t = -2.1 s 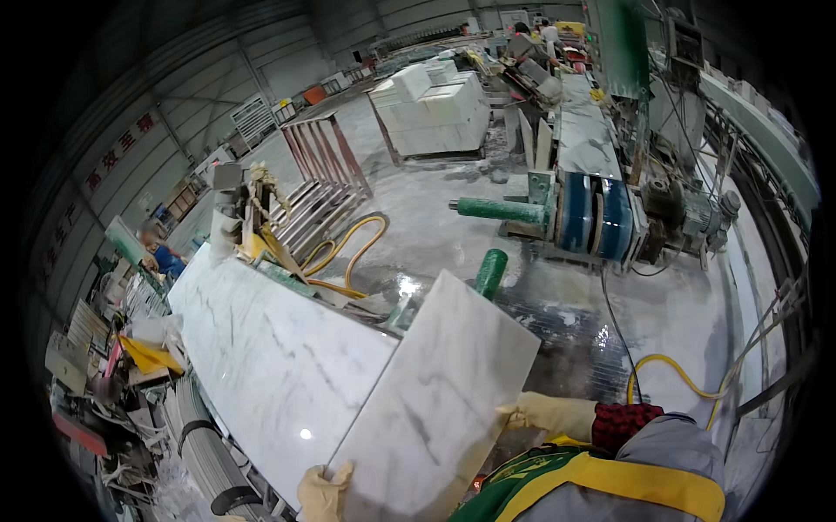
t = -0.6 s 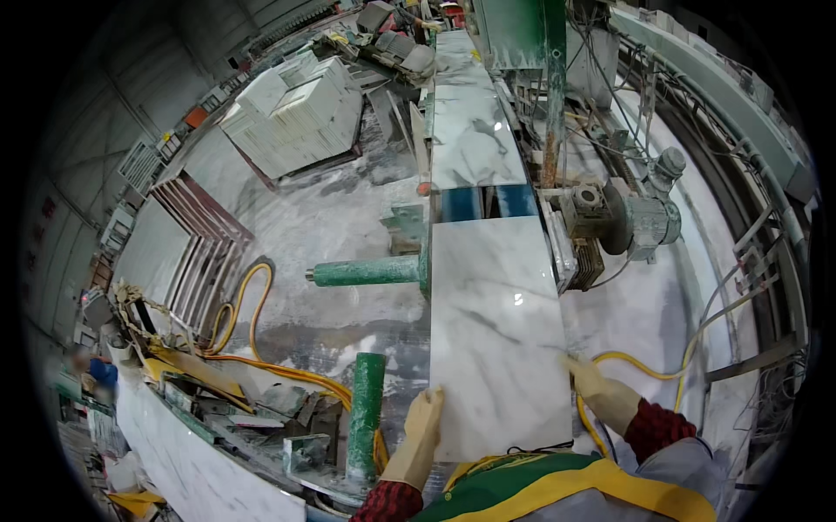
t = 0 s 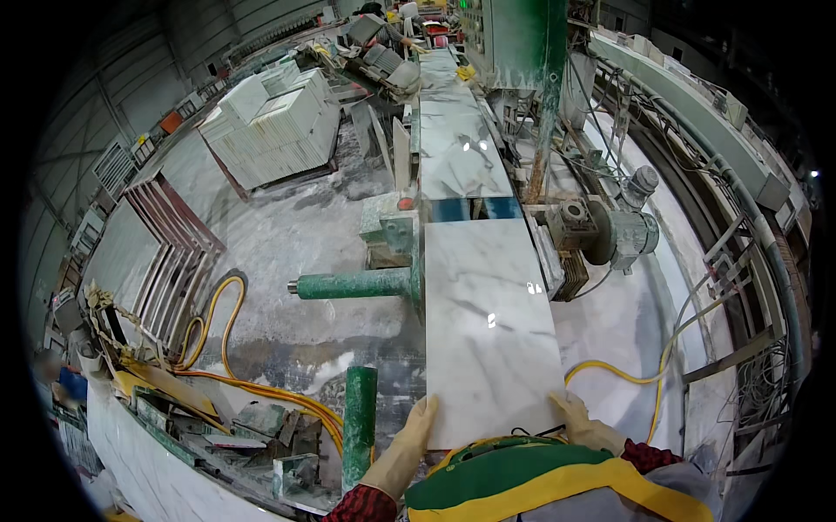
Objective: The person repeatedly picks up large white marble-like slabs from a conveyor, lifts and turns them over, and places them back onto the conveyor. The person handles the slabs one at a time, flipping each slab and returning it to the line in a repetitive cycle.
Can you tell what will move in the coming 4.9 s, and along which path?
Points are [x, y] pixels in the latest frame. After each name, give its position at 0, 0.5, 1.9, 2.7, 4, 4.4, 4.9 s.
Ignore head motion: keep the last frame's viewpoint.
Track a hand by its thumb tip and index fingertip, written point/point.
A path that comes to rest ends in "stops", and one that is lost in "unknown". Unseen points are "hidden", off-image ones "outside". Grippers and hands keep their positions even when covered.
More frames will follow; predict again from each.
white marble slab with grey veins: [491, 326] [488, 290] [483, 262] [480, 262] [477, 256] [476, 253] [475, 248]
left hand: [436, 396]/[442, 395] [433, 366]/[435, 370] [429, 356]/[427, 361] [440, 348]/[441, 347] [434, 348]/[441, 351] [291, 424]/[282, 418] outside
right hand: [550, 397]/[550, 395] [537, 371]/[539, 372] [532, 350]/[533, 357] [543, 347]/[549, 346] [496, 346]/[477, 329] [501, 347]/[478, 327] [500, 339]/[479, 322]

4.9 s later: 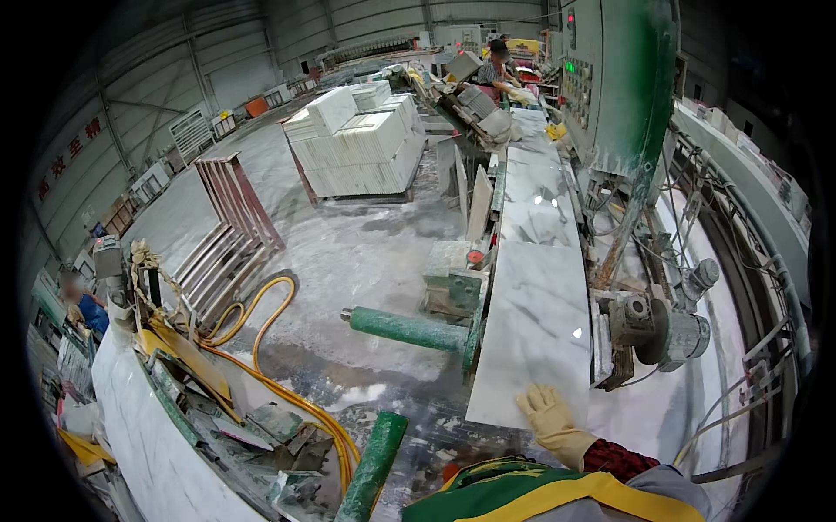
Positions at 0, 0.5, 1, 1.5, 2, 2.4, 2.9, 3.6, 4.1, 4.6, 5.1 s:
white marble slab with grey veins: [536, 329] [535, 328] [534, 325] [533, 322] [532, 315] stops
right hand: [534, 418]/[519, 398] [537, 412]/[522, 392] [539, 406]/[523, 386] [537, 403]/[524, 381] [538, 397]/[525, 375] [539, 395]/[525, 374] [538, 391]/[525, 370] [510, 420]/[497, 398] [547, 460]/[545, 448] [507, 480]/[506, 468] [518, 515]/[519, 507]

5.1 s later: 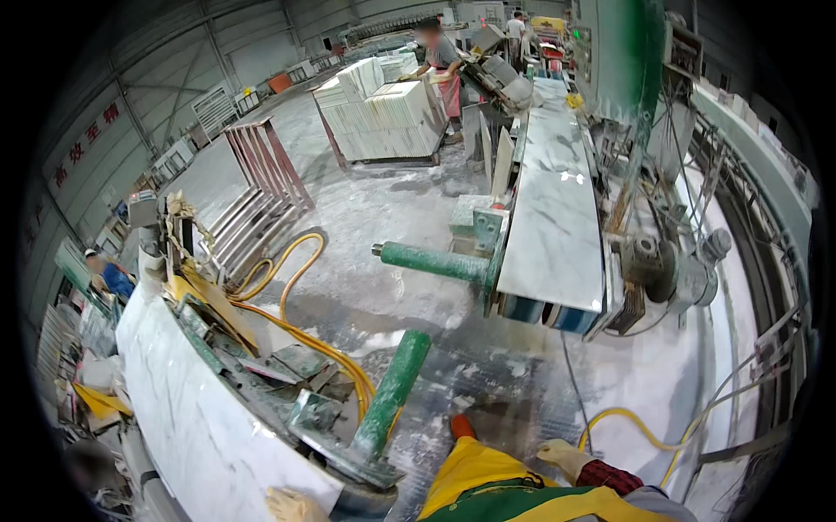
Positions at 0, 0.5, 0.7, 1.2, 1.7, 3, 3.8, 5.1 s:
white marble slab with grey veins: [255, 483] [255, 483] [255, 483] [255, 483] [284, 517] [292, 517] [278, 520] [305, 512]
left hand: [303, 502]/[284, 490] [302, 497]/[283, 487] [300, 518]/[285, 506] outside outside outside outside outside
right hand: [532, 458]/[534, 451] [518, 464]/[517, 457] [501, 475]/[503, 468] outside/[385, 519] [343, 509]/[357, 517] [343, 517]/[362, 520] outside unknown

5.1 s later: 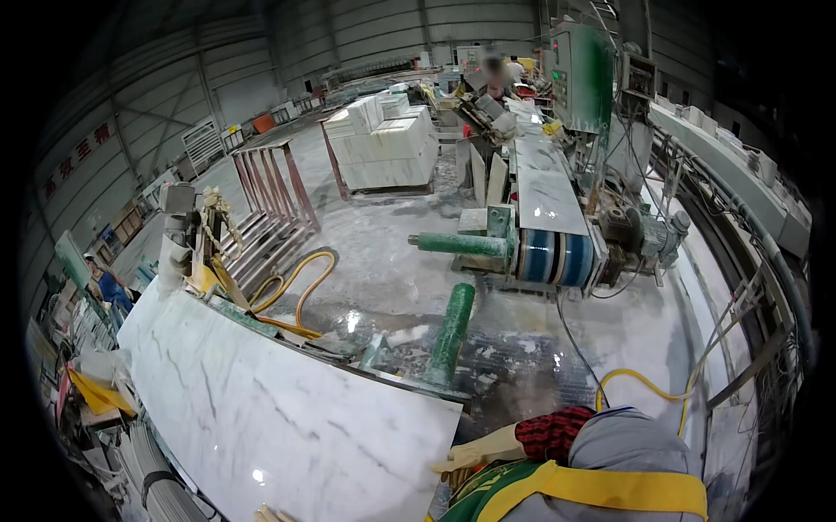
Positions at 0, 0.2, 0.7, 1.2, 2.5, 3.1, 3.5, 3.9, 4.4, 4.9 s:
white marble slab with grey veins: [379, 467] [378, 465] [377, 468] [385, 466] [391, 473] [396, 474] [399, 475] [401, 476] stops
left hand: [281, 519]/[266, 510] [282, 519]/[267, 508] outside/[268, 514] outside/[270, 511] [288, 521]/[272, 516] outside/[275, 518] outside/[276, 520] outside/[278, 521] stops

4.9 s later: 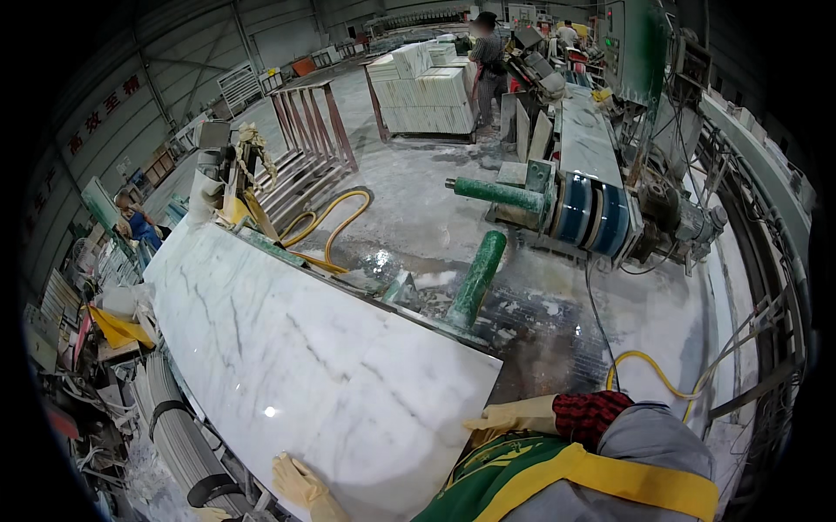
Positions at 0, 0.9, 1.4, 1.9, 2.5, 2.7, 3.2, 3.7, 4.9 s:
white marble slab with grey veins: [410, 422] [411, 427] [408, 419] [409, 425] [427, 421] [457, 358] [575, 241] [591, 258] [589, 227]
left hand: [294, 463]/[284, 458] [299, 462]/[291, 457] [301, 467]/[291, 461] [318, 468]/[310, 471] [333, 505]/[326, 506] [364, 456]/[344, 465] [528, 289]/[520, 304] [551, 280]/[536, 294] [542, 252]/[538, 265]
right hand: [464, 427]/[481, 432] [471, 428]/[487, 429] [468, 428]/[479, 435] [466, 430]/[467, 443] [503, 436]/[489, 432] [518, 364]/[515, 368] [610, 213]/[612, 222] [626, 254]/[617, 236] [614, 276]/[614, 278]

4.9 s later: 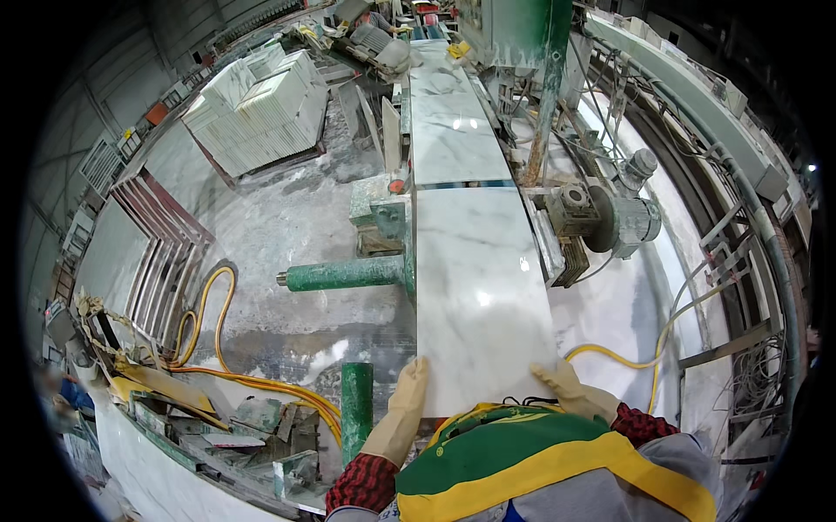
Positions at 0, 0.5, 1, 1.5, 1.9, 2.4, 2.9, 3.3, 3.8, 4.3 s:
white marble slab with grey veins: [481, 294] [477, 282] [476, 277] [477, 269] [480, 260] [477, 261] [476, 254] [476, 250] [470, 245] [473, 241]
left hand: [423, 359]/[425, 362] [422, 347]/[427, 351] [422, 342]/[428, 345] [423, 341]/[430, 350] [429, 339]/[432, 345] [429, 368]/[439, 372] [433, 359]/[445, 359] [434, 349]/[446, 346] [294, 503]/[277, 502] outside
right hand: [532, 368]/[532, 359] [532, 353]/[531, 344] [530, 343]/[529, 337] [529, 344]/[530, 344] [534, 338]/[534, 336] [533, 330]/[529, 325] [518, 349]/[521, 308] [502, 337]/[484, 312] [505, 336]/[483, 304] [499, 328]/[485, 299]

